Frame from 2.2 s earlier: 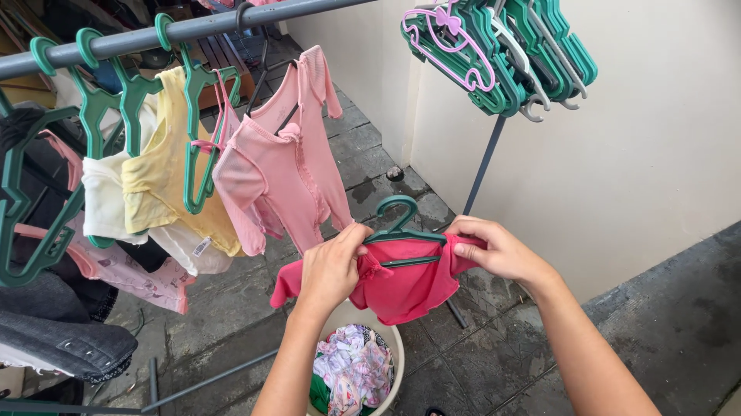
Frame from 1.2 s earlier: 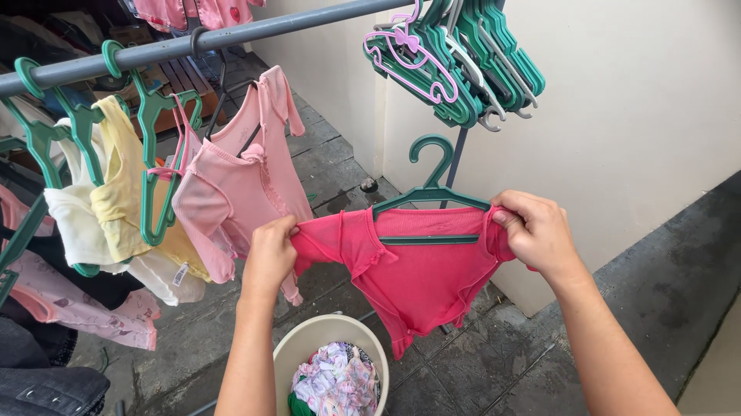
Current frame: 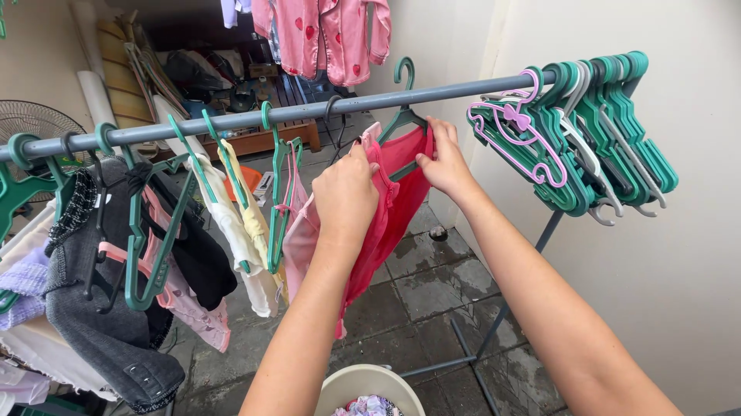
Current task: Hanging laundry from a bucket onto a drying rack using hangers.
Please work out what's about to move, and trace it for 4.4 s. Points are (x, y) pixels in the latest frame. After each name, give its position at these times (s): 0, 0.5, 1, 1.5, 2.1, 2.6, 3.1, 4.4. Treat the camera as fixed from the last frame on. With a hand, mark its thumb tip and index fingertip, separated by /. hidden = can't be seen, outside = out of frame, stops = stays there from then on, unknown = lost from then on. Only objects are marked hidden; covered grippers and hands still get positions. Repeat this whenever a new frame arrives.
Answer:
hot pink baby bodysuit: (388, 208) (402, 240) (407, 216) (391, 242) (416, 210) (416, 216) (432, 210) (393, 248)
left hand: (374, 168)/(359, 169) (379, 197)/(364, 194) (395, 296)/(375, 273) (391, 350)/(387, 338) (387, 340)/(386, 338) (387, 348)/(378, 337) (377, 346)/(367, 332) (351, 389)/(347, 375)
right hand: (419, 157)/(427, 117) (421, 218)/(415, 184) (417, 330)/(409, 324) (397, 326)/(388, 319) (394, 337)/(387, 336) (390, 349)/(386, 342) (390, 348)/(386, 338) (406, 316)/(395, 303)

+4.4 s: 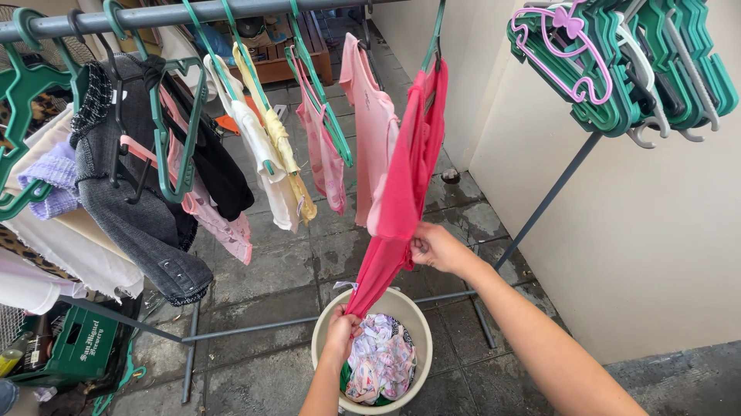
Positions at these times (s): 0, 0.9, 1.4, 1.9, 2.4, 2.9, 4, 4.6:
hot pink baby bodysuit: (405, 191) (386, 177) (434, 159) (411, 174) (397, 170) (406, 195) stops
green plastic hanger: (434, 52) (421, 42) (434, 52) (410, 52) (405, 54) (415, 89) stops
lilac patterned camisole: hidden hidden hidden hidden hidden hidden (379, 378) (371, 338)
light pink baby bodysuit: (373, 133) (373, 133) (373, 133) (370, 195) (353, 202) (363, 180) stops
left hand: (358, 321)/(355, 308) (361, 311)/(356, 299) (358, 130)/(358, 103) (361, 108)/(355, 74) (358, 115)/(348, 84) (359, 262)/(351, 251) (367, 398)/(364, 375) (324, 336)/(326, 329)
right hand: (416, 253)/(406, 240) (423, 122)/(416, 114) (431, 90)/(432, 74) (417, 88)/(405, 57) (416, 104)/(418, 59) (429, 225)/(440, 207) (390, 368)/(392, 361) (404, 348)/(409, 353)

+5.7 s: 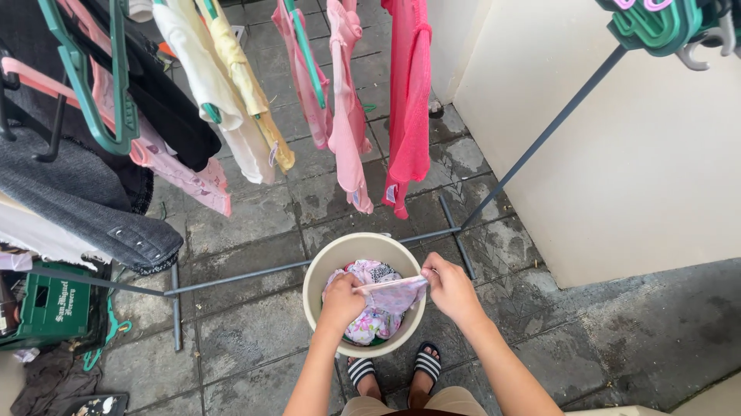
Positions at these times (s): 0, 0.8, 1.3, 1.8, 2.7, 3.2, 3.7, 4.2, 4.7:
lilac patterned camisole: (391, 295) (412, 290) (443, 280) (478, 265) (546, 188) (535, 118) (536, 148) (445, 151) (531, 196)
pink bow hanger: (643, 5) (643, 5) (643, 5) (643, 5) (643, 5) outside outside (628, 126) (612, 132)
left hand: (356, 292)/(357, 287) (372, 289)/(363, 286) (389, 269)/(389, 258) (449, 273)/(440, 221) (518, 135)/(507, 103) (533, 87)/(513, 59) (520, 80)/(503, 50) (490, 101)/(489, 73) (521, 145)/(532, 122)
right hand: (426, 271)/(429, 271) (468, 260)/(467, 270) (506, 272)/(511, 269) (556, 254)/(545, 260) (627, 60)/(664, 44) outside/(616, 4) outside/(647, 5) (650, 192)/(637, 191) (643, 182)/(630, 184)

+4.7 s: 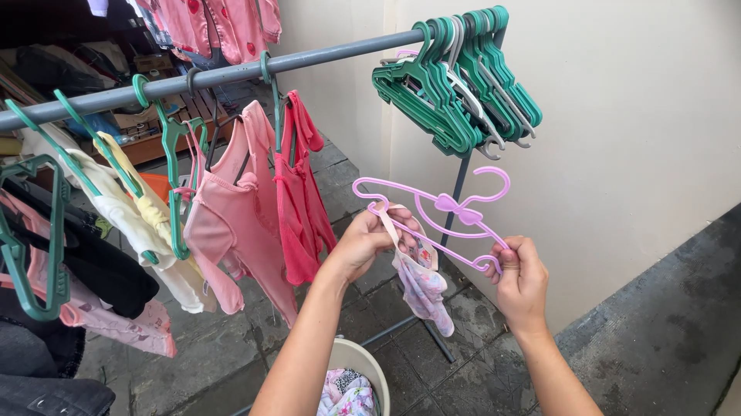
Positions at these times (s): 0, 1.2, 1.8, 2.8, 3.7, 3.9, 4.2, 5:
lilac patterned camisole: (421, 277) (397, 302) (393, 296) (404, 310) (323, 164) (331, 165) (331, 245) (331, 245)
pink bow hanger: (446, 220) (385, 227) (406, 229) (393, 212) (315, 98) (323, 100) (338, 125) (338, 125)
left hand: (399, 236)/(405, 214) (338, 253)/(344, 261) (351, 243)/(360, 254) (372, 251)/(378, 228) (332, 219)/(327, 186) (326, 222)/(323, 191) (333, 236)/(338, 209) (302, 404)/(304, 383)
right hand: (504, 246)/(497, 249) (466, 248)/(448, 235) (492, 261)/(492, 243) (406, 205)/(406, 206) (311, 92)/(309, 98) (325, 102)/(319, 104) (347, 118)/(342, 116) (359, 369)/(354, 358)

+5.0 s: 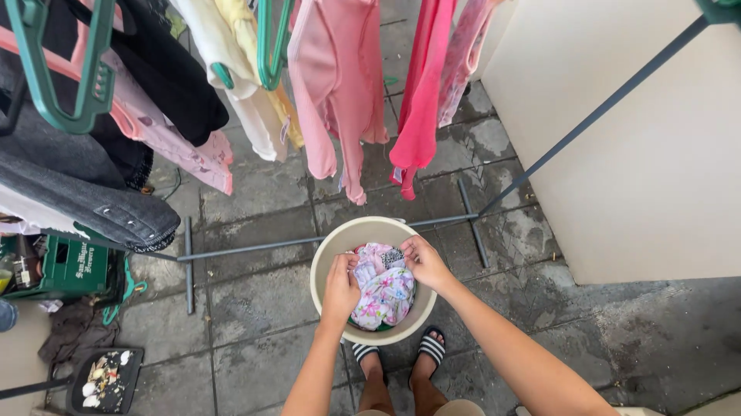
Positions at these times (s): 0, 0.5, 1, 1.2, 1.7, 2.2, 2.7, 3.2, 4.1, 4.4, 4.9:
green ruffled top: hidden (339, 285) (362, 306) (364, 307) (355, 278) (377, 266) (456, 280) (530, 274) (600, 133) (595, 110) (566, 114)
white floral garment: (384, 295) (368, 280) (372, 273) (387, 256) (395, 280) stops
left hand: (348, 275)/(355, 258) (358, 320)/(356, 303) (357, 321)/(335, 284) (356, 319)/(336, 303) (342, 297)/(355, 276) (340, 260)/(327, 252) (471, 236)/(460, 234) (571, 238)/(571, 199) outside outside outside
right hand: (407, 260)/(404, 248) (382, 321)/(361, 292) (400, 276)/(407, 268) (404, 267)/(414, 247) (382, 282)/(377, 276) (412, 238)/(412, 235) (467, 246)/(476, 225) (532, 264)/(538, 249) outside (700, 30)/outside outside

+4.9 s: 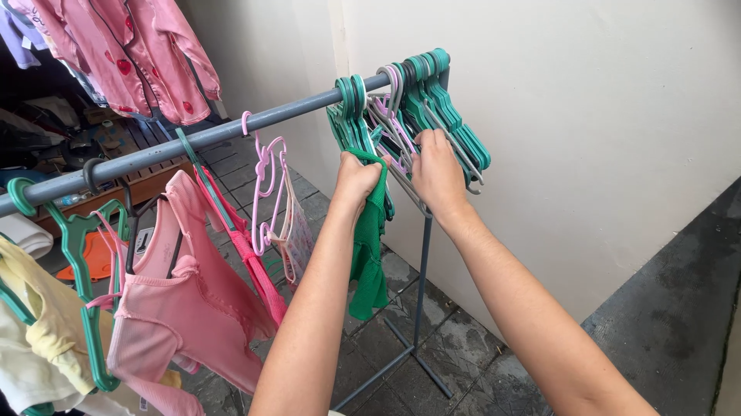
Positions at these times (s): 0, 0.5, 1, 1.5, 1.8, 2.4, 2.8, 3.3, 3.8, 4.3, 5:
green ruffled top: (369, 243) (370, 245) (369, 238) (385, 240) (395, 237) (381, 240) (371, 221) (392, 217) (364, 308) (381, 327) (334, 371)
pink bow hanger with teal clothespin: (391, 121) (389, 112) (404, 127) (405, 144) (405, 148) (437, 135) (499, 128) (503, 145) (445, 217) (429, 253) (409, 253)
bunch of green hangers: (353, 127) (351, 124) (347, 125) (355, 131) (352, 130) (356, 130) (379, 139) stops
left hand: (389, 155)/(365, 158) (388, 155)/(360, 158) (385, 155)/(356, 158) (399, 156)/(389, 164) (404, 163)/(368, 162) (391, 165)/(365, 164) (394, 142)/(355, 116) (393, 156)/(369, 133) (370, 219)/(377, 194) (328, 229)/(335, 208) (326, 254)/(336, 245)
right hand: (417, 154)/(420, 140) (403, 125)/(410, 123) (433, 145)/(432, 148) (431, 185)/(424, 169) (425, 184)/(423, 167) (462, 167)/(461, 149) (524, 169)/(526, 152) (543, 184)/(543, 169) (503, 233)/(500, 220) (498, 252)/(493, 242) (389, 335)/(384, 335)

